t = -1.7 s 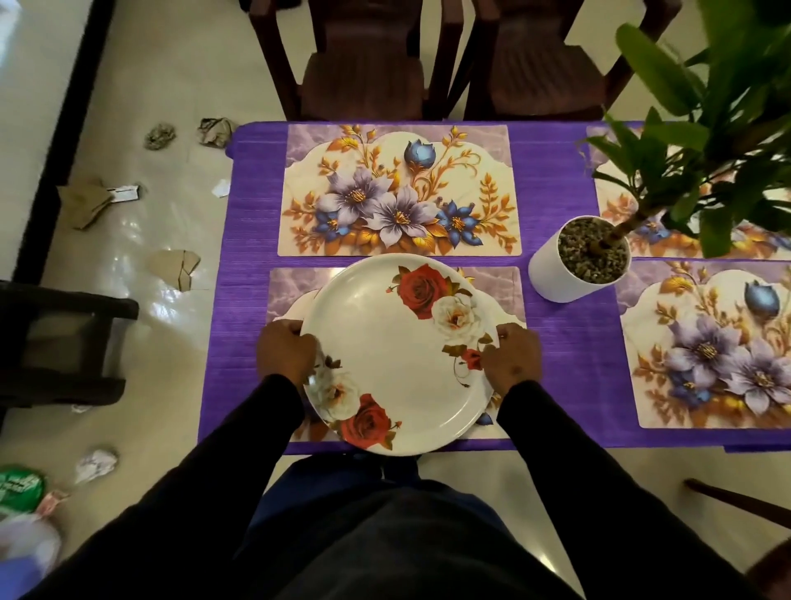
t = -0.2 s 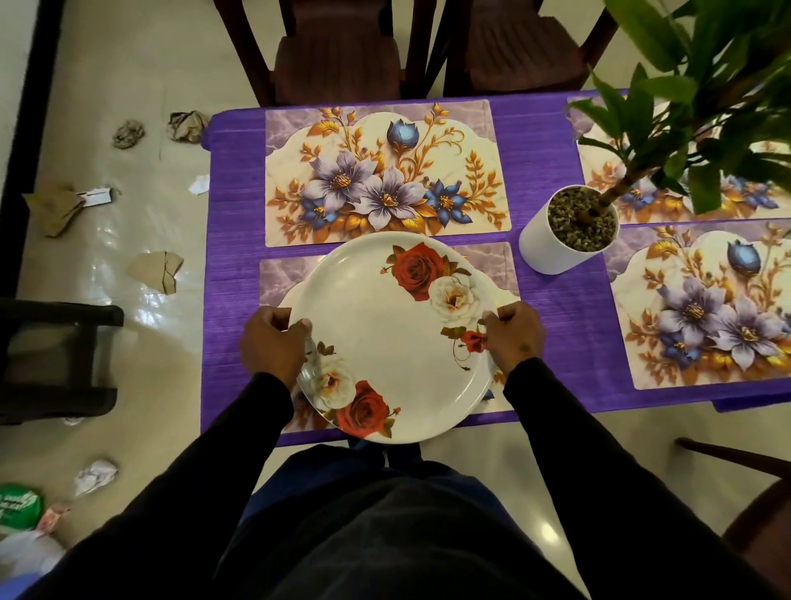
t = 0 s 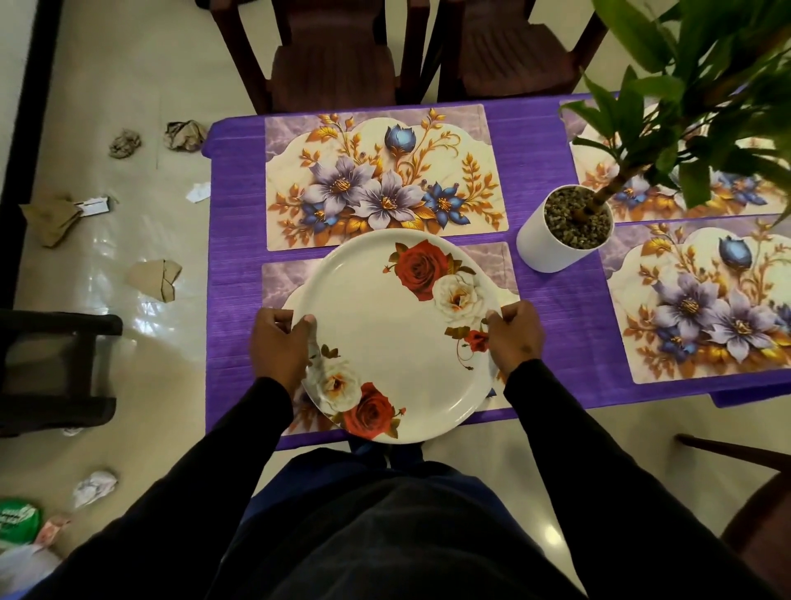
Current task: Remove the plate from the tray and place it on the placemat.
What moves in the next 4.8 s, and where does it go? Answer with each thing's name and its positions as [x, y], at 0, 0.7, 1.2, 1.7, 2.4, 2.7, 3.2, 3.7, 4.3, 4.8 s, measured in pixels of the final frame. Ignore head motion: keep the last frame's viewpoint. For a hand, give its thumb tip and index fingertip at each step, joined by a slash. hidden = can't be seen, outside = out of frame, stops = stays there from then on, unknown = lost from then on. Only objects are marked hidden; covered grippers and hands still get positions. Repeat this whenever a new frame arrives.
white plate with rose print: [400, 335] [396, 351] [477, 360] [635, 372] [731, 314] [740, 295] stops
left hand: [309, 314]/[295, 318] [306, 304]/[304, 302] [393, 323]/[384, 297] [553, 349]/[536, 317] [684, 285]/[654, 265] [702, 271]/[658, 259] [689, 273]/[651, 260] [660, 279]/[642, 274] [663, 279]/[643, 273] [668, 275]/[644, 272]
right hand: [495, 309]/[502, 311] [497, 315]/[504, 315] [577, 326]/[578, 324] [726, 336]/[719, 339] outside outside outside outside stops

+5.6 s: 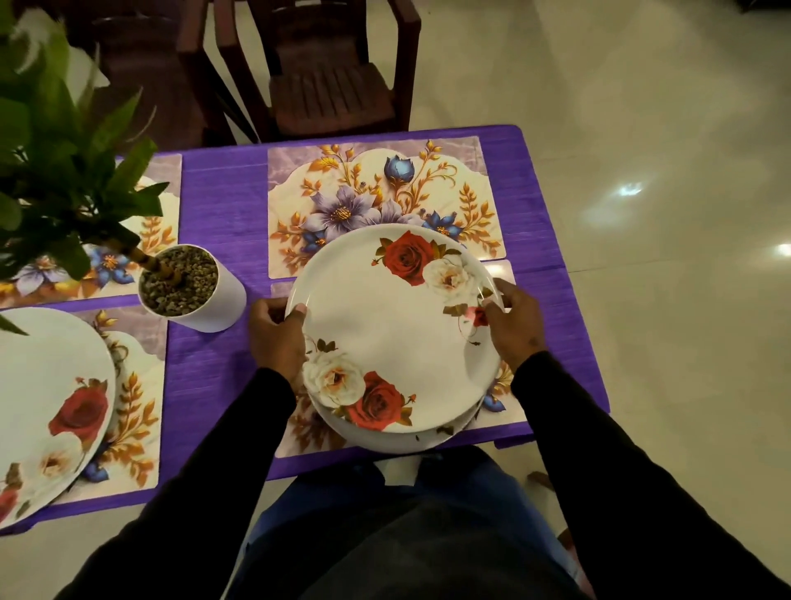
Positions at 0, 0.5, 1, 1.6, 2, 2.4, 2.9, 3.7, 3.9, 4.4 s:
white plate with rose print: [394, 328] [461, 310] [489, 290] [546, 224] [556, 201] [530, 145] [484, 83] [409, 147] [399, 161] [385, 180]
left hand: [299, 304]/[289, 304] [360, 317]/[353, 309] [418, 340]/[396, 319] [515, 295]/[474, 283] [535, 279]/[502, 270] [511, 205]/[485, 197] [497, 138]/[477, 149] [463, 177]/[460, 195] [459, 172]/[458, 194] [451, 172]/[453, 196]
right hand: [489, 297]/[484, 280] [536, 263]/[525, 240] [547, 230]/[540, 205] [576, 148]/[567, 132] [572, 118]/[566, 103] [538, 69]/[533, 56] [464, 17]/[442, 9] [346, 109]/[329, 117] [331, 142]/[313, 155] [311, 173]/[296, 195]

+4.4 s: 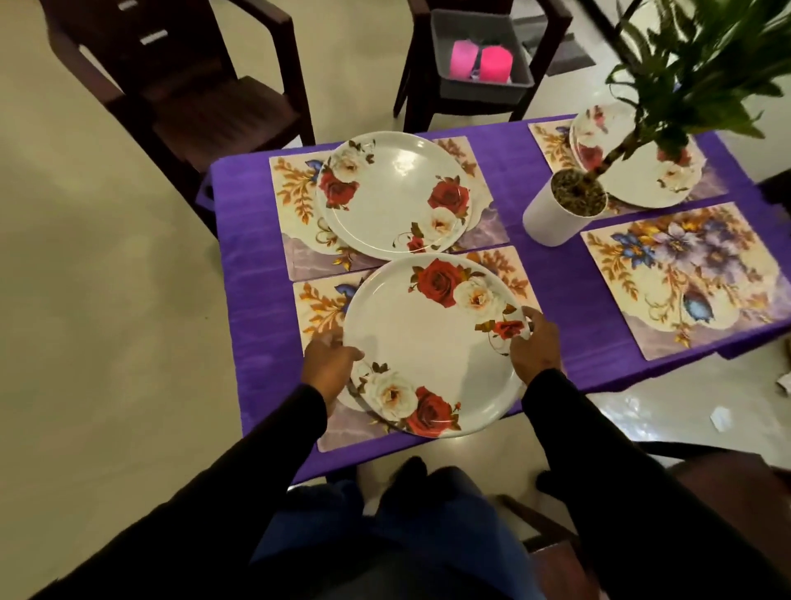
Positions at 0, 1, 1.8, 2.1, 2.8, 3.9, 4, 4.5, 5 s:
white plate with rose print: [435, 345] [436, 351] [439, 351] [440, 351] [443, 349] [506, 329] [521, 327] [628, 323] [678, 299]
left hand: [362, 356]/[355, 336] [344, 351]/[334, 348] [347, 353]/[339, 352] [348, 353]/[339, 352] [354, 340]/[342, 342] [419, 294]/[430, 298] [437, 293]/[446, 298] [556, 305]/[561, 310] [607, 290]/[621, 288]
right hand: [514, 338]/[520, 313] [508, 325]/[509, 319] [510, 317]/[514, 312] [511, 314]/[514, 309] [521, 314]/[523, 309] [583, 306]/[572, 315] [596, 302]/[586, 313] [686, 289]/[676, 297] [736, 273]/[728, 279]

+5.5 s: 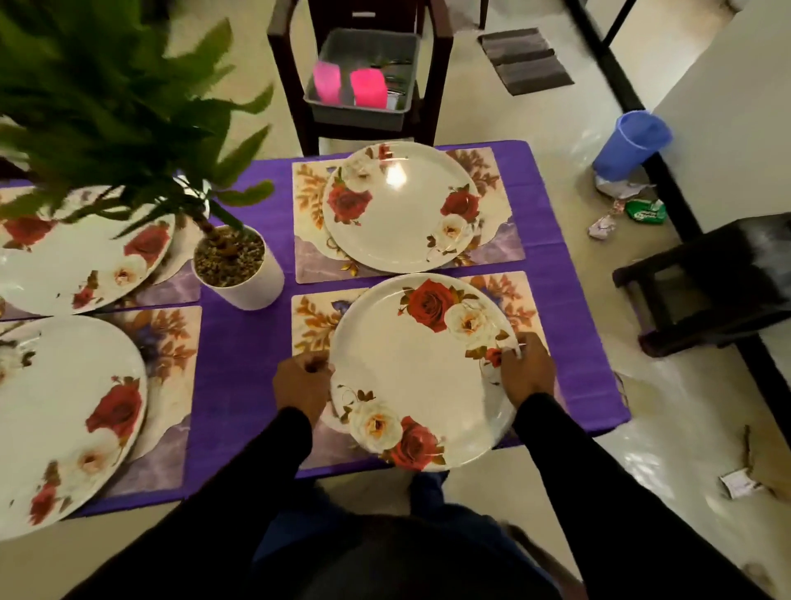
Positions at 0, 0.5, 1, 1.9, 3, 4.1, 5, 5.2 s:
left hand: [329, 372]/[331, 361] [333, 371]/[330, 355] [334, 368]/[330, 356] [334, 369]/[329, 355] [338, 360]/[329, 351] [293, 362]/[289, 365] [324, 311]/[313, 301] [332, 267]/[320, 257]
right hand: [512, 349]/[513, 341] [509, 341]/[514, 335] [506, 343]/[511, 331] [503, 342]/[511, 329] [510, 322]/[521, 317] [538, 326]/[543, 333] [526, 302]/[532, 300] [516, 256]/[524, 252]

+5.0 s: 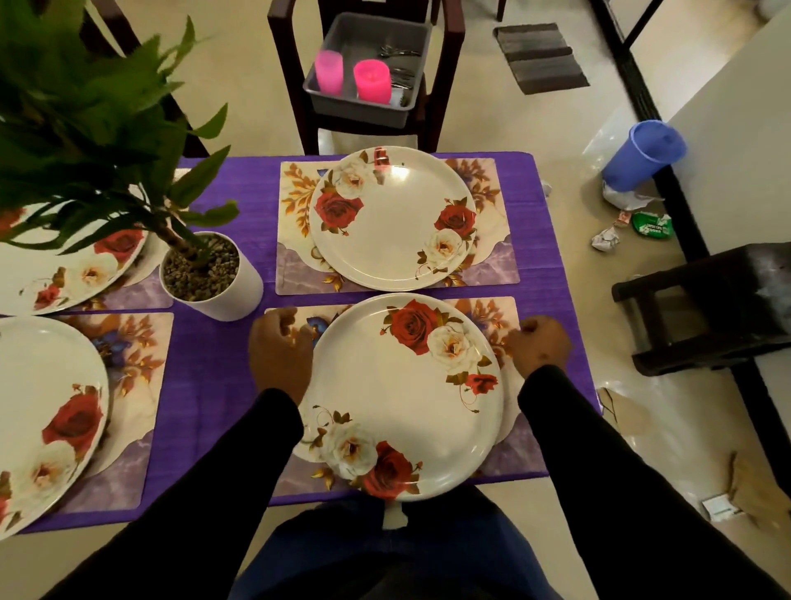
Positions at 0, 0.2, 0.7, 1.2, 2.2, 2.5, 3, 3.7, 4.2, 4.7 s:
white plate with rose print: [392, 219] [392, 219] [392, 219] [400, 217] [408, 214] stops
left hand: [302, 327]/[291, 316] [314, 280]/[302, 267] [313, 235]/[279, 245] [315, 235]/[288, 241] [331, 255]/[308, 246] [351, 280]/[331, 271] [334, 305]/[316, 288] [253, 359]/[254, 354] [42, 371]/[57, 385] outside
right hand: [517, 330]/[522, 328] [510, 280]/[519, 275] [505, 252]/[522, 252] [524, 250]/[530, 252] [528, 255]/[530, 257] [479, 267]/[479, 269] [431, 301]/[436, 305] [290, 362]/[296, 372] [146, 394]/[163, 407] [124, 389]/[160, 379]

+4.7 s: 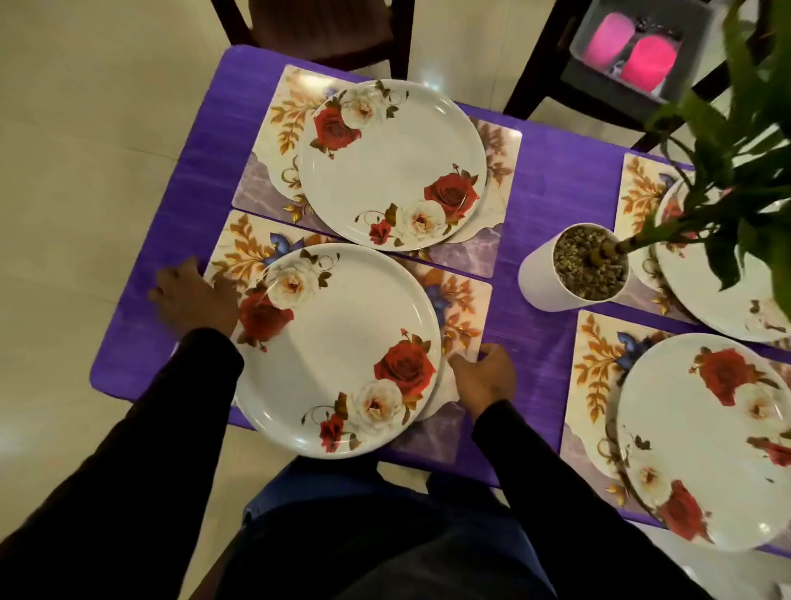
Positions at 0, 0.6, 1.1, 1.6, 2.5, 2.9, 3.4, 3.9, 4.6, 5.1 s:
floral placemat: [379, 171] [379, 171] [379, 171] [379, 171] [390, 166] [390, 166] [389, 167] [388, 165] [388, 165] [401, 173]
left hand: [220, 278]/[193, 270] [209, 267]/[203, 265] [195, 265]/[194, 262] [238, 199]/[223, 189] [269, 172]/[260, 159] [269, 175]/[261, 162] [270, 174]/[271, 167] [271, 177]/[262, 162] [269, 177]/[263, 177] [437, 290]/[436, 282]
right hand: [452, 351]/[473, 349] [474, 358]/[473, 358] [464, 349]/[469, 350] [480, 274]/[490, 277] [514, 273]/[526, 273] [491, 278]/[500, 265] [484, 278]/[509, 259] [489, 278]/[513, 258] [478, 281]/[505, 266] [460, 335]/[462, 329]

